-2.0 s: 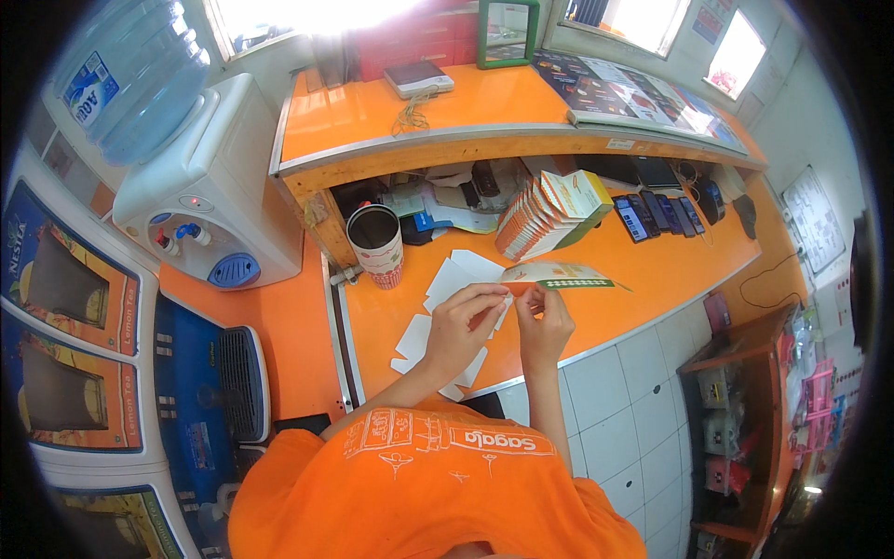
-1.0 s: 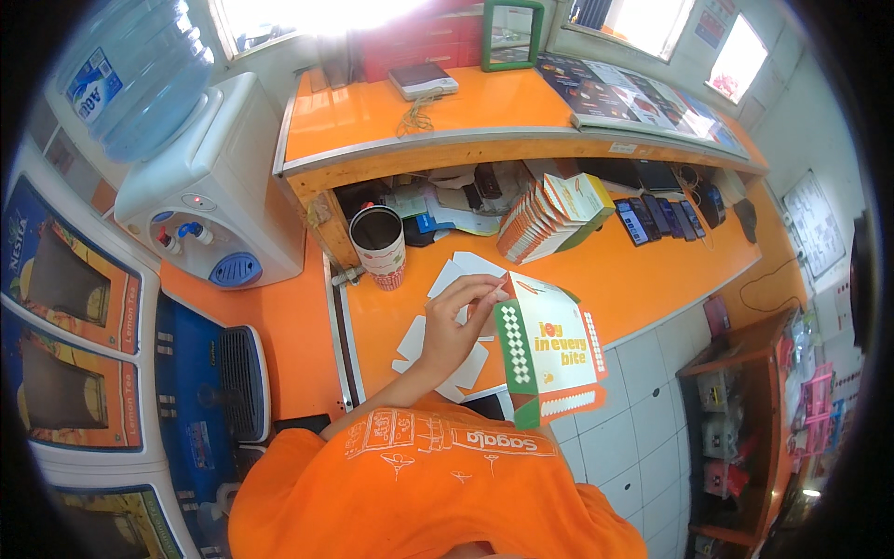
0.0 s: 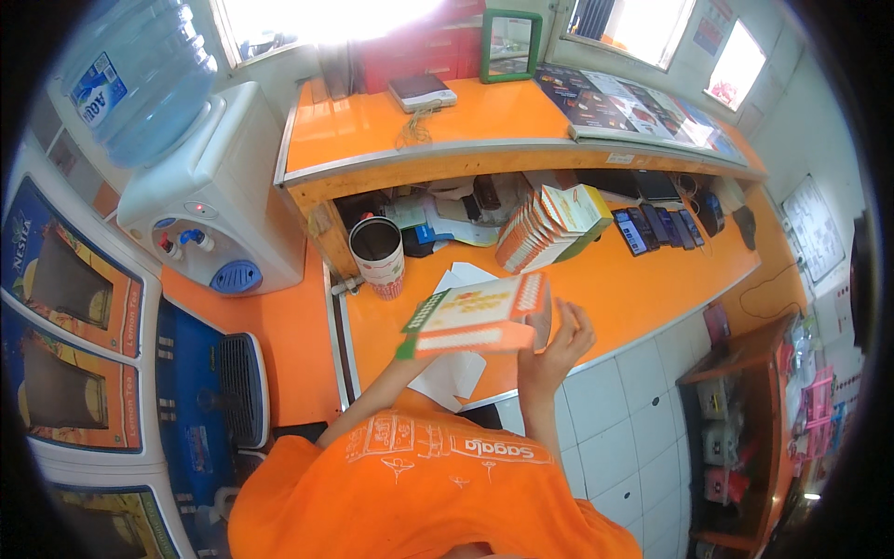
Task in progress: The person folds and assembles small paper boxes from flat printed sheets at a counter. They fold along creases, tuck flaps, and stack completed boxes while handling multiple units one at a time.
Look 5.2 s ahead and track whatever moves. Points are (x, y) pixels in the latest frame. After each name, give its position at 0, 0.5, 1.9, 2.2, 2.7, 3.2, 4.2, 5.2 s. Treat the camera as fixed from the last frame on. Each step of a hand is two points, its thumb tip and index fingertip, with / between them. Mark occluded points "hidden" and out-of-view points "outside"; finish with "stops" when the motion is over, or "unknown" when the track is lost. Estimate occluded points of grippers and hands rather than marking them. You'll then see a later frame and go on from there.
printed paper food box: (478, 313) (483, 304) (445, 298) (441, 298) (462, 298) (475, 302) (462, 303) (465, 299)
left hand: (466, 317)/(461, 293) (472, 294)/(481, 297) (481, 319)/(480, 300) (478, 320)/(474, 301) (493, 330)/(491, 318) (460, 307)/(461, 310) (481, 319)/(484, 311) (489, 320)/(491, 305)
right hand: (546, 318)/(567, 303) (503, 338)/(492, 322) (501, 327)/(507, 316) (500, 327)/(504, 316) (485, 333)/(491, 315) (497, 326)/(490, 311) (494, 318)/(495, 311) (503, 321)/(509, 314)

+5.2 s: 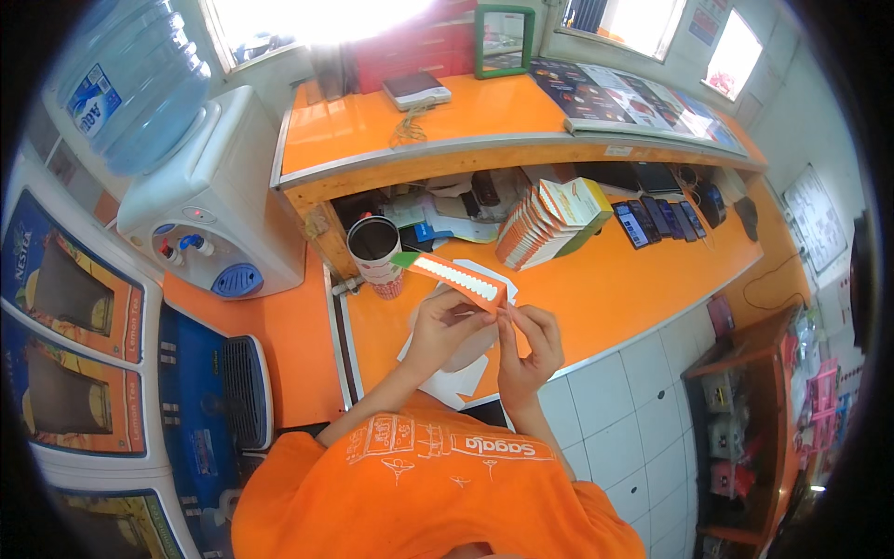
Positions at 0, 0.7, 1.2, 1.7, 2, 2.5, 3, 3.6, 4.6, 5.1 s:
printed paper food box: (464, 296) (466, 299) (471, 278) (491, 294) (488, 341) (486, 338) (485, 286) (509, 317) (503, 273) (483, 302)
left hand: (488, 317)/(490, 302) (487, 317)/(491, 304) (483, 309)/(487, 284) (491, 316)/(501, 310) (496, 311)/(499, 310) (464, 301)/(454, 277) (468, 317)/(470, 304) (476, 314)/(479, 303) (507, 338)/(516, 304) (485, 313)/(462, 276)
right hand: (503, 318)/(508, 310) (512, 315)/(510, 309) (491, 312)/(489, 297) (501, 309)/(504, 286) (507, 303)/(510, 304) (547, 295)/(540, 300) (498, 305)/(495, 299) (500, 312)/(502, 304) (518, 302)/(516, 287) (500, 314)/(481, 312)

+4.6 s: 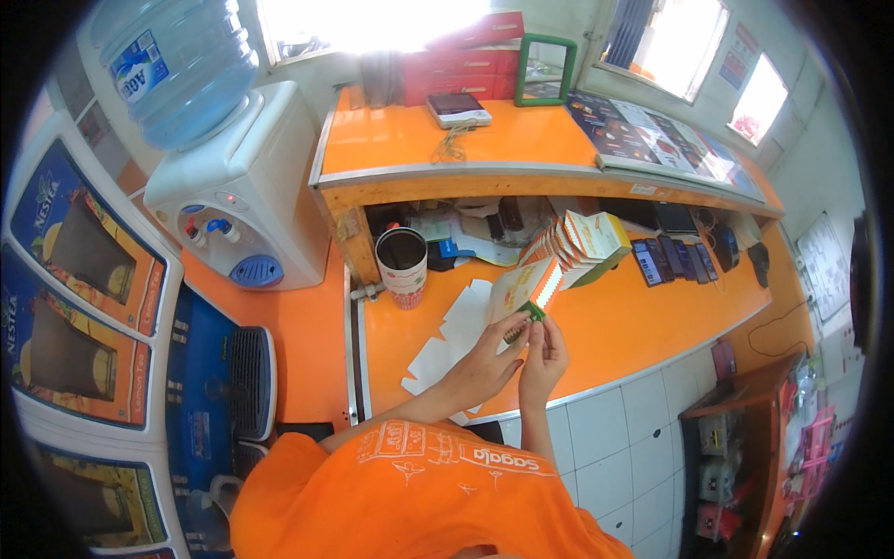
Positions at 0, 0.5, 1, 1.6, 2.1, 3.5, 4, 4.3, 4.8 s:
printed paper food box: (524, 296) (501, 323) (472, 354) (486, 365) (468, 344) (503, 314) (505, 315) (509, 311) (461, 358)
left hand: (520, 360)/(533, 327) (502, 333)/(483, 296) (464, 300)/(460, 295) (497, 313)/(490, 300) (465, 292)/(445, 260) (495, 360)/(474, 269) (493, 343)/(478, 276) (490, 362)/(480, 274) (457, 289)/(465, 289)
right hand: (534, 326)/(534, 311) (515, 336)/(498, 332) (568, 324)/(549, 320) (541, 310)/(523, 321) (493, 346)/(527, 297) (513, 361)/(548, 305) (504, 338)/(545, 305) (516, 350)/(537, 315) (500, 377)/(465, 383)

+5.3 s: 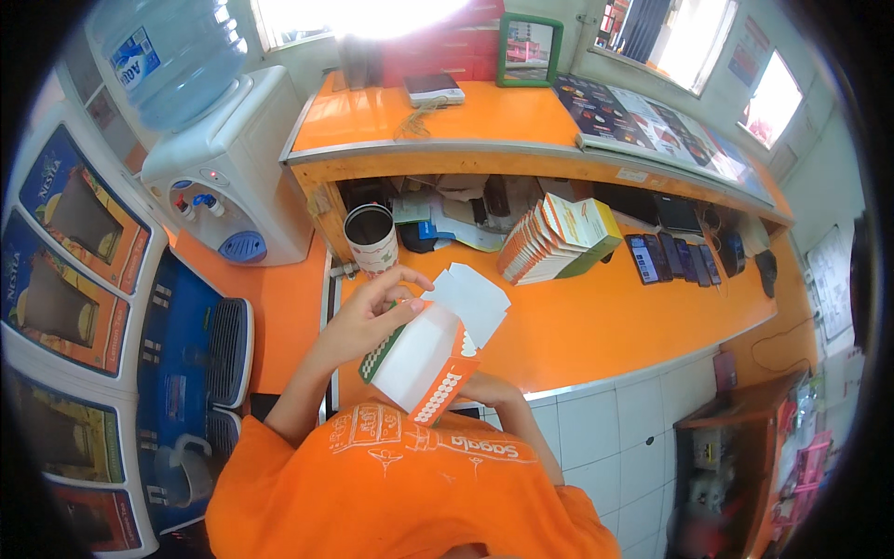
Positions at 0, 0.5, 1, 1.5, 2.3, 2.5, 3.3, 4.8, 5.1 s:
printed paper food box: (422, 361) (467, 369) (591, 249) (565, 225) (579, 225) stops
printed paper food box: (467, 307) (467, 307) (467, 307) (467, 307) (448, 319) (436, 328) (429, 327) (360, 273) (368, 269)
left hand: (422, 306)/(430, 287) (431, 349)/(437, 317) (542, 261)/(566, 257) (532, 239)/(550, 234) (433, 353)/(421, 316) (407, 368)/(390, 336) (409, 355)/(396, 315) (444, 296)/(442, 286) (444, 306)/(444, 295)
right hand: (434, 378)/(424, 360) (477, 374)/(492, 317) (597, 263)/(624, 232) (580, 228)/(598, 204) (566, 250)/(578, 241) (455, 291)/(466, 261) (480, 270)/(481, 253) (464, 310)/(464, 300) (467, 310)/(468, 303)

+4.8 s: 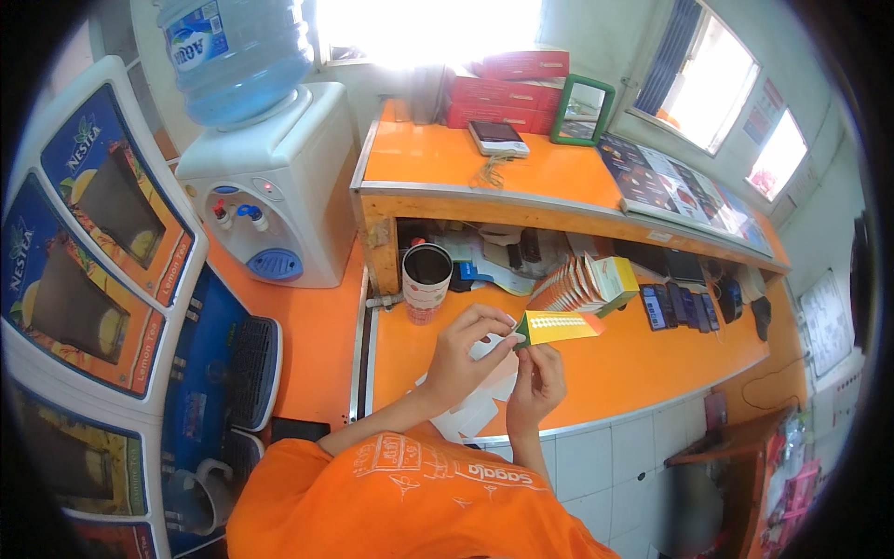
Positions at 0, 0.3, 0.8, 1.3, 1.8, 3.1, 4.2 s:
printed paper food box: (538, 335) (547, 332) (512, 346) (499, 339) (487, 346) (475, 340) (472, 337)
left hand: (514, 341)/(512, 332) (512, 350)/(514, 341) (475, 322)/(476, 301) (467, 326)/(469, 316) (497, 338)/(492, 322) (503, 350)/(505, 342) (500, 347)/(496, 341)
right hand: (522, 353)/(525, 345) (525, 354)/(529, 348) (528, 356)/(534, 343) (532, 354)/(532, 341) (528, 346)/(528, 341) (526, 345)/(524, 342) (514, 336)/(517, 336)

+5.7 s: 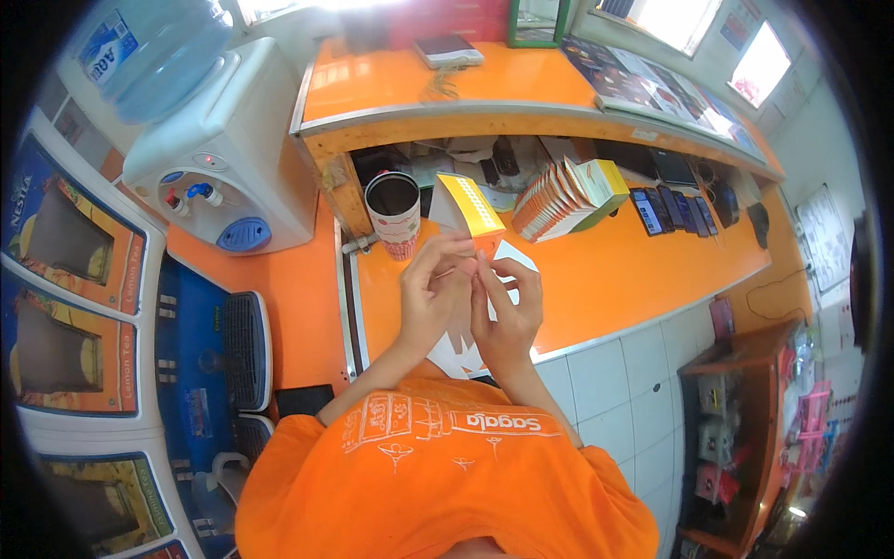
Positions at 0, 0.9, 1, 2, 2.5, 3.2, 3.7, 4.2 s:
printed paper food box: (468, 245) (524, 249) (525, 249) (531, 261) (519, 238) (537, 259) (466, 319) (445, 286)
left hand: (474, 268)/(468, 247) (468, 284)/(473, 264) (469, 284)/(475, 268) (488, 262)/(490, 260) (486, 268)/(483, 263) (485, 272)/(484, 263) (455, 269)/(456, 246) (441, 293)/(447, 296)
right hand: (483, 281)/(478, 265) (518, 276)/(527, 266) (516, 274)/(524, 265) (498, 270)/(505, 261) (490, 280)/(496, 255) (488, 280)/(491, 270) (473, 301)/(481, 280) (487, 289)/(483, 271)

